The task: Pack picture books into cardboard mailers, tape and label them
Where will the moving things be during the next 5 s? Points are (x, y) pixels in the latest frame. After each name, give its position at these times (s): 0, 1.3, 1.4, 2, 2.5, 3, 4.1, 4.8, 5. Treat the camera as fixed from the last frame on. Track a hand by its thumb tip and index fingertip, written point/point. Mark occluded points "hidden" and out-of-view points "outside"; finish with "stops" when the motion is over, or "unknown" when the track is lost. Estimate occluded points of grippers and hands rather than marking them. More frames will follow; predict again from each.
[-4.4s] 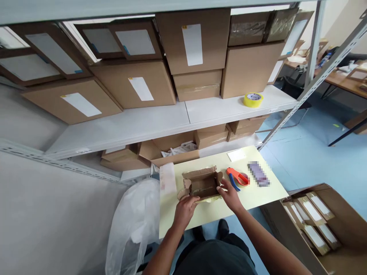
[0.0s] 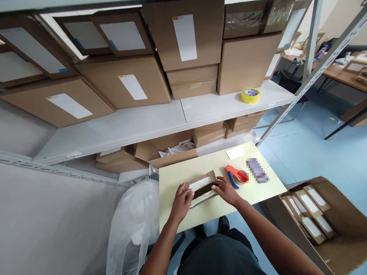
orange and blue tape dispenser: (236, 176) (236, 176) (236, 176) (233, 173) (234, 174) (216, 181) (210, 183) (208, 185) (207, 186)
left hand: (192, 193)/(192, 190) (188, 197)/(187, 195) (189, 196)/(188, 195) (188, 199)/(189, 192) (188, 196)/(188, 191) (185, 191)/(186, 178) (176, 192)/(178, 193) (178, 192)/(181, 193) (181, 192)/(185, 194)
right hand: (213, 186)/(213, 183) (218, 199)/(217, 199) (218, 200)/(218, 199) (231, 177)/(231, 174) (235, 180)/(235, 177) (223, 190)/(219, 186) (210, 186)/(215, 180) (205, 188)/(211, 184) (205, 189)/(210, 184)

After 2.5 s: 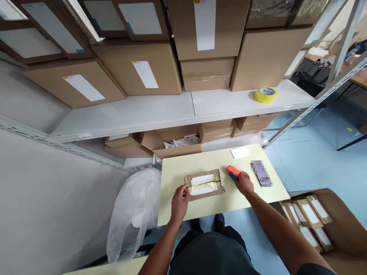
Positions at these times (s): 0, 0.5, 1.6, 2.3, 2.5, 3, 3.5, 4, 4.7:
orange and blue tape dispenser: (236, 174) (217, 179) (210, 181) (206, 182) (206, 183) (206, 183) (205, 184) (211, 182) (232, 176)
left hand: (188, 190)/(188, 185) (187, 184)/(189, 172) (177, 183)/(179, 185) (179, 184)/(181, 186) (182, 184)/(185, 187) (183, 190)/(178, 184) (198, 196)/(185, 178) (203, 199)/(198, 175) (216, 196)/(211, 172)
right hand: (237, 180)/(237, 177) (225, 188)/(221, 184) (212, 183)/(217, 178) (206, 184)/(212, 180) (206, 185)/(211, 180) (206, 185)/(212, 180) (204, 187)/(210, 179) (213, 188)/(215, 180) (230, 180)/(236, 176)

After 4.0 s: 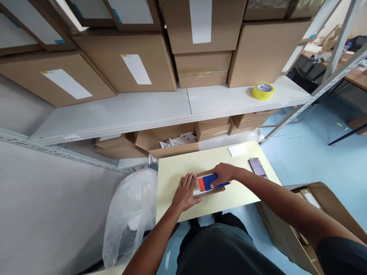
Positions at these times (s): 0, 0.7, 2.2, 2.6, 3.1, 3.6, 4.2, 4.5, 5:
orange and blue tape dispenser: (210, 182) (231, 175) (239, 174) (239, 176) (235, 177) (242, 168) stops
left hand: (202, 198)/(196, 174) (215, 195)/(209, 171) (215, 189)/(214, 173) (214, 189)/(213, 172) (213, 189)/(213, 173) (194, 180)/(187, 171) (186, 183)/(187, 180) (186, 182)/(187, 179) (188, 184)/(183, 176)
right hand: (212, 188)/(214, 179) (229, 179)/(234, 175) (241, 178)/(243, 175) (237, 178)/(242, 174) (230, 178)/(232, 176) (236, 178)/(235, 169) (216, 191)/(218, 177) (218, 188)/(217, 177) (226, 178)/(223, 173)

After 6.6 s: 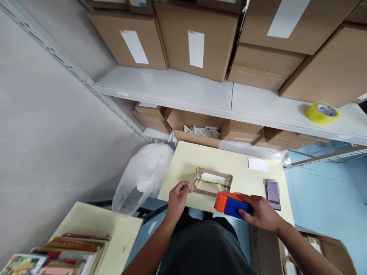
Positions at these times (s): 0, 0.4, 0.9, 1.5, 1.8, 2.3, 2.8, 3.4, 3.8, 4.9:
small cardboard mailer box: (212, 183) (212, 183) (212, 183) (210, 181) (211, 178) (211, 165) (208, 161) (207, 161) (203, 162) (196, 172)
orange and blue tape dispenser: (232, 205) (225, 189) (240, 203) (257, 206) (252, 202) (246, 181) (240, 205) (233, 208) (234, 199) (223, 206)
left hand: (191, 183)/(192, 186) (189, 172)/(190, 175) (206, 181)/(205, 176) (230, 200)/(238, 176) (224, 194)/(237, 173) (229, 160)/(229, 153) (231, 166)/(227, 166) (227, 171)/(230, 168) (222, 167)/(220, 167) (213, 156)/(213, 156)
right hand: (240, 209)/(236, 200) (227, 187)/(230, 184) (245, 206)/(246, 206) (256, 213)/(257, 211) (252, 207)/(251, 203) (246, 184)/(246, 187) (242, 202)/(237, 209) (233, 203)/(227, 206) (235, 194)/(230, 196) (224, 201)/(217, 203)

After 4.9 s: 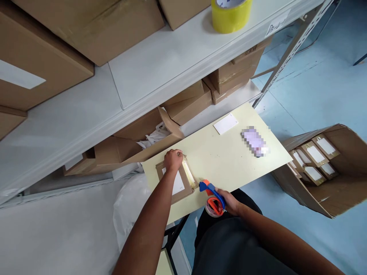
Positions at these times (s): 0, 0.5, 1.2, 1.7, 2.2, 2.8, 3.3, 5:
orange and blue tape dispenser: (213, 198) (210, 207) (208, 198) (211, 196) (211, 178) (218, 198) (214, 196) (216, 179)
right hand: (215, 187)/(210, 194) (210, 196)/(207, 202) (210, 188)/(206, 194) (212, 184)/(208, 190) (214, 170)/(209, 175) (221, 188)/(215, 193) (217, 185)/(212, 191) (218, 168)/(215, 173)

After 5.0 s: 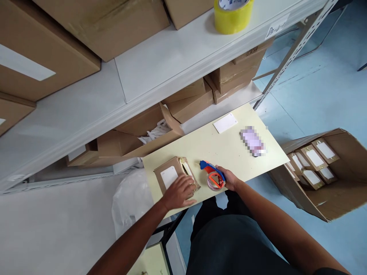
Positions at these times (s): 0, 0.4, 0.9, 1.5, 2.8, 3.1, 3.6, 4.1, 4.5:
small cardboard mailer box: (176, 178) (178, 175) (175, 178) (176, 180) (172, 182) (170, 181) (171, 179) (175, 172) (176, 172)
orange and blue tape dispenser: (213, 176) (209, 186) (210, 183) (214, 205) (212, 197) (207, 175) (205, 178) (214, 197) hidden
left hand: (194, 196)/(196, 186) (196, 187)/(198, 185) (179, 153)/(182, 149) (179, 154)/(184, 151) (180, 175)/(178, 168) (169, 168)/(160, 174) (191, 188)/(195, 172) (195, 178)/(196, 166) (197, 179)/(197, 167)
right hand: (216, 165)/(212, 170) (212, 177)/(207, 182) (212, 174)/(207, 179) (218, 194)/(213, 202) (215, 186)/(211, 191) (209, 166)/(206, 171) (209, 169)/(204, 174) (216, 187)/(213, 192) unknown

